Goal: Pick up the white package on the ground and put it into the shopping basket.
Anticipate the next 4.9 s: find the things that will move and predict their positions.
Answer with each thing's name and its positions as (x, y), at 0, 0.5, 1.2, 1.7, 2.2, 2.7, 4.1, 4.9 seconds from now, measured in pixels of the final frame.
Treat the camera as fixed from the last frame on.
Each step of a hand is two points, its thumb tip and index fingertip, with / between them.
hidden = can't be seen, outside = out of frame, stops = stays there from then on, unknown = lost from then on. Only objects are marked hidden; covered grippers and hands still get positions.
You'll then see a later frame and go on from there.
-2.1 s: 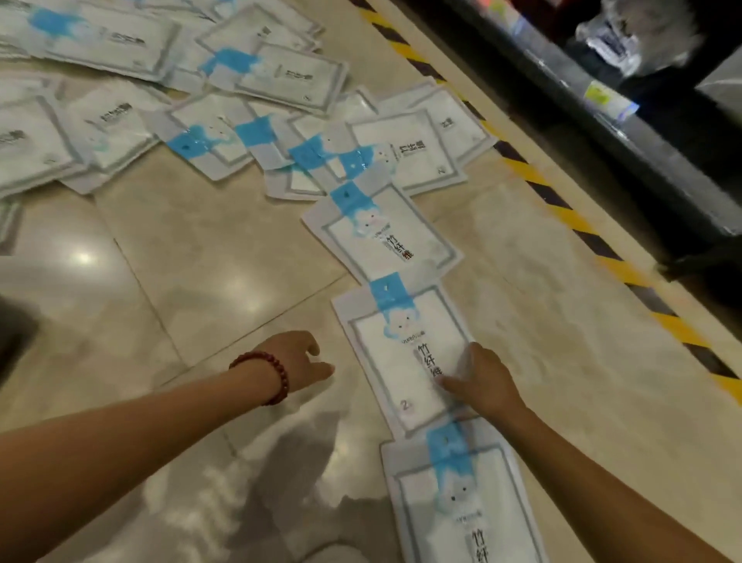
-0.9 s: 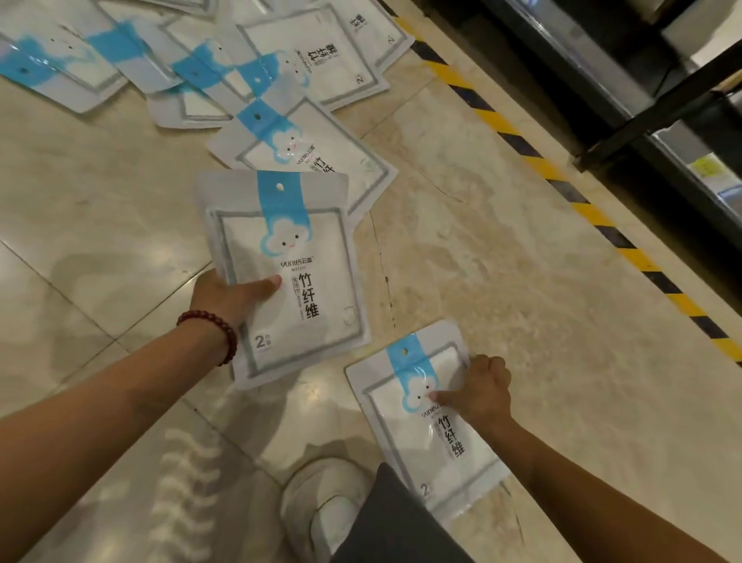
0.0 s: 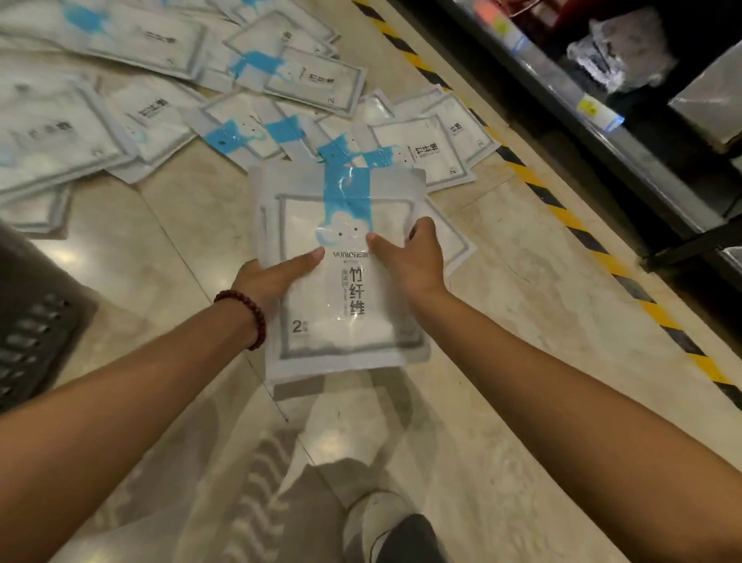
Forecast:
white package with blue label: (344, 273) (234, 247) (276, 232) hidden hidden hidden hidden hidden
white package with blue label: (446, 241) (392, 226) (410, 172) (344, 166) (304, 173) (285, 147) hidden outside
white package with blue label: (412, 154) (412, 154) (412, 154) (412, 154) (393, 179) (371, 222) hidden outside
left hand: (326, 248)/(297, 256) (224, 239)/(203, 242) (265, 227)/(246, 234) (316, 196)/(298, 206) (277, 201)/(255, 211) (261, 183)/(237, 192) unknown
right hand: (372, 228)/(402, 235) (407, 236)/(427, 223) (416, 190)/(422, 189) (360, 164)/(361, 175) (373, 223)/(364, 214) (385, 203)/(393, 198) unknown

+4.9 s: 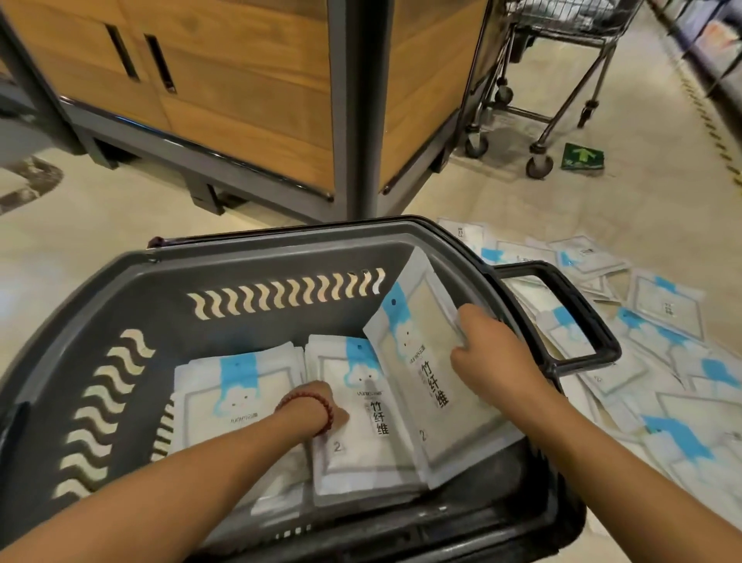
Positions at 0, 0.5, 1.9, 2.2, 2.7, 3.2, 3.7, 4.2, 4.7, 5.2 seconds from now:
white package with blue label: (431, 369) (362, 407) (439, 418) (439, 418) (439, 418) (439, 418) hidden hidden hidden hidden
white package with blue label: (492, 379) (492, 379) (492, 379) (492, 379) (492, 379) (492, 379) (481, 361) (480, 381) (465, 410) (442, 419)
white package with blue label: (497, 331) (497, 331) (497, 331) (497, 331) (497, 331) (497, 331) (497, 331) (497, 331) (497, 331) (501, 367)
black plastic shopping basket: (290, 400) (302, 401) (239, 390) (234, 399) (208, 473) (230, 421) (359, 392) stops
left hand: (343, 410)/(319, 399) (310, 246)/(297, 205) (439, 521)/(364, 518) (499, 546)/(406, 554) (479, 496)/(450, 544) (453, 462)/(418, 453) (488, 422)/(470, 405) (465, 412)/(442, 409) (467, 419)/(454, 415) (447, 424)/(436, 421)
right hand: (465, 342)/(466, 338) (408, 374)/(418, 351) outside/(473, 487) (537, 541)/(504, 471) (535, 455)/(473, 411) (523, 397)/(495, 362) (516, 373)/(515, 353) (506, 372)/(514, 370) (500, 383)/(496, 378) (498, 396)/(497, 385)

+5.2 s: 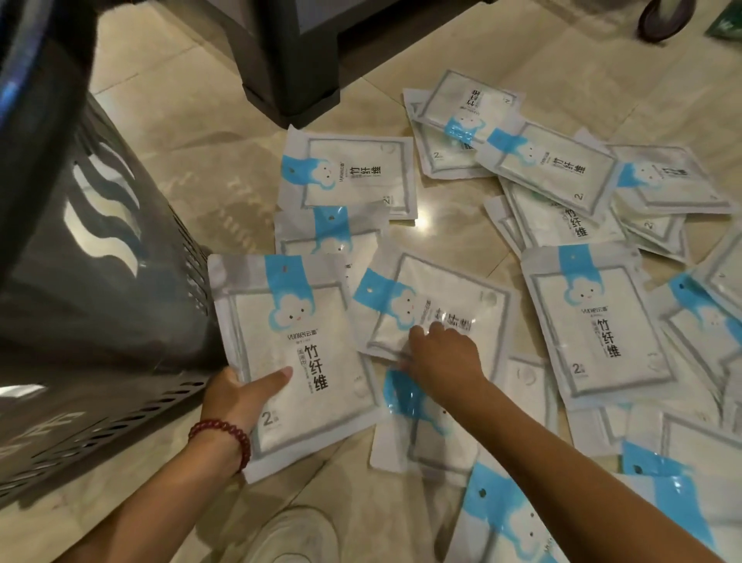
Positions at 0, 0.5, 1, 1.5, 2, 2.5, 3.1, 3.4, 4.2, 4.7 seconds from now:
white package with blue label: (299, 358) (305, 363) (304, 377) hidden hidden hidden hidden hidden hidden hidden
white package with blue label: (435, 311) (425, 348) (434, 357) (336, 388) (306, 365) (328, 382) hidden hidden hidden hidden
white package with blue label: (334, 236) (334, 236) (334, 236) (334, 236) (353, 267) (481, 269) (398, 418) (400, 419) (437, 351) hidden
white package with blue label: hidden hidden hidden hidden hidden hidden (545, 526) (518, 514) (737, 510) hidden
left hand: (292, 369)/(275, 360) (296, 375)/(279, 364) (297, 392)/(280, 377) (335, 375)/(317, 358) (299, 363)/(279, 353) (318, 373)/(302, 363) (374, 430)/(364, 404) (376, 426)/(364, 407) (390, 376)/(415, 359) unknown
right hand: (407, 350)/(417, 335) (433, 357)/(476, 315) (465, 344)/(489, 334) (368, 356)/(390, 347) (383, 314)/(403, 308) (525, 333)/(543, 292) (476, 455)/(477, 425) (519, 493)/(557, 449) outside unknown

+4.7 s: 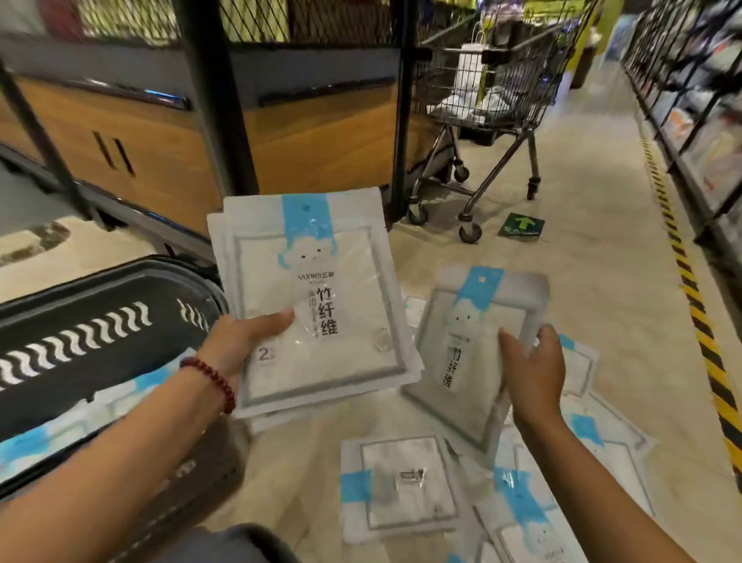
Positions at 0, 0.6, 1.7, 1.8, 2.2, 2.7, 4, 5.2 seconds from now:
white package with blue label: (319, 296) outside outside outside hidden hidden hidden hidden
white package with blue label: (475, 354) (77, 266) outside outside (4, 472) outside outside hidden
white package with blue label: (400, 485) (400, 485) (400, 485) (400, 485) (400, 485) (400, 485) (400, 485) (383, 479)
black plastic shopping basket: (104, 400) (104, 400) (104, 400) (104, 400) (104, 400) (104, 400) outside (202, 496)
left hand: (296, 322)/(295, 311) outside outside outside outside outside (12, 553)/(8, 553) (325, 521)/(323, 506)
right hand: (506, 327)/(515, 333) (166, 213)/(163, 207) (28, 301)/(23, 301) (21, 301)/(16, 300) (22, 421)/(75, 408) (19, 450)/(48, 437) (81, 514)/(95, 456) (388, 488)/(398, 433)

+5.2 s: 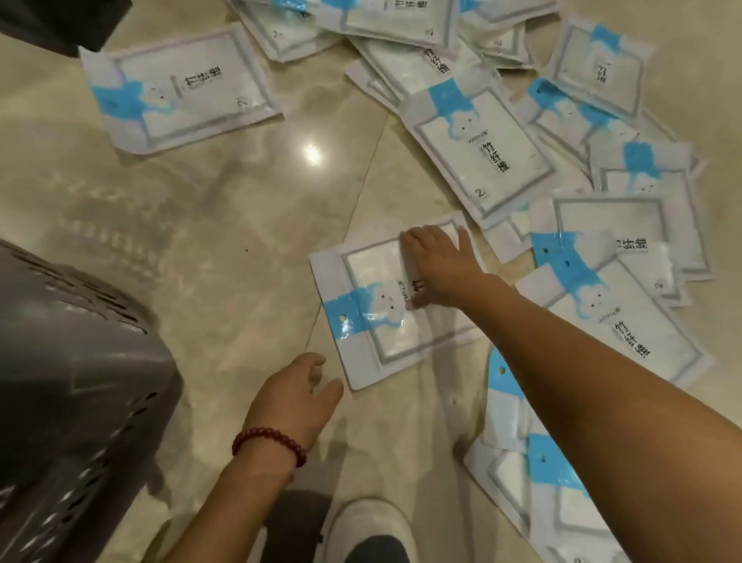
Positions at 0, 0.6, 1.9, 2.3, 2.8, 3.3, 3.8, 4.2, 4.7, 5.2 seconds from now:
white package with blue label: (400, 298) (380, 359) (428, 396) (405, 406) hidden hidden hidden hidden hidden hidden
white package with blue label: (612, 319) (612, 319) (502, 409) (570, 354) (425, 410) (432, 407) (390, 386) hidden hidden hidden
white package with blue label: hidden hidden outside outside outside outside outside outside (557, 461) (596, 525)
white package with blue label: hidden (543, 355) (543, 355) (543, 355) (543, 355) (543, 355) (543, 355) (543, 355) (528, 386) (549, 378)
left hand: (335, 375)/(322, 353) (380, 377)/(366, 365) (403, 401)/(390, 389) (380, 406)/(368, 396) (428, 431)/(405, 410) (440, 423)/(418, 413) (398, 403)/(382, 397) (446, 425)/(415, 400) (402, 364)/(385, 356) (402, 381)/(383, 371)
right hand: (405, 305)/(406, 231) (413, 333)/(430, 334) (524, 433)/(577, 400) (639, 410)/(652, 421) (510, 456)/(515, 435) (583, 475)/(568, 405) (717, 406)/(734, 409) (494, 396)/(514, 399) (557, 398)/(582, 327) (589, 365)/(598, 362)

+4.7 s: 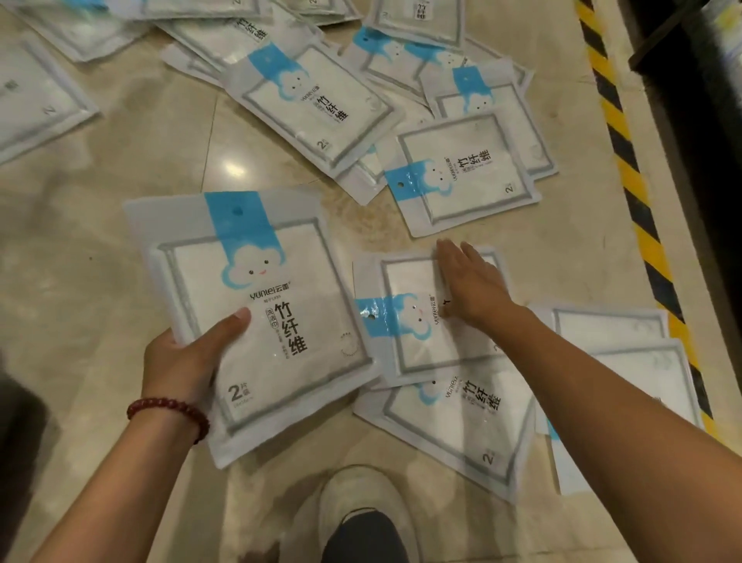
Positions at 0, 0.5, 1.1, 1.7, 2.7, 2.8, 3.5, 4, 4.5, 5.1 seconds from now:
white package with blue label: (261, 319) (212, 341) hidden hidden hidden hidden hidden hidden hidden hidden
white package with blue label: (429, 313) (431, 298) hidden hidden hidden hidden outside outside stops
left hand: (244, 315)/(232, 314) (232, 326)/(214, 324) unknown
right hand: (438, 311)/(442, 240) (439, 268)/(445, 262) unknown

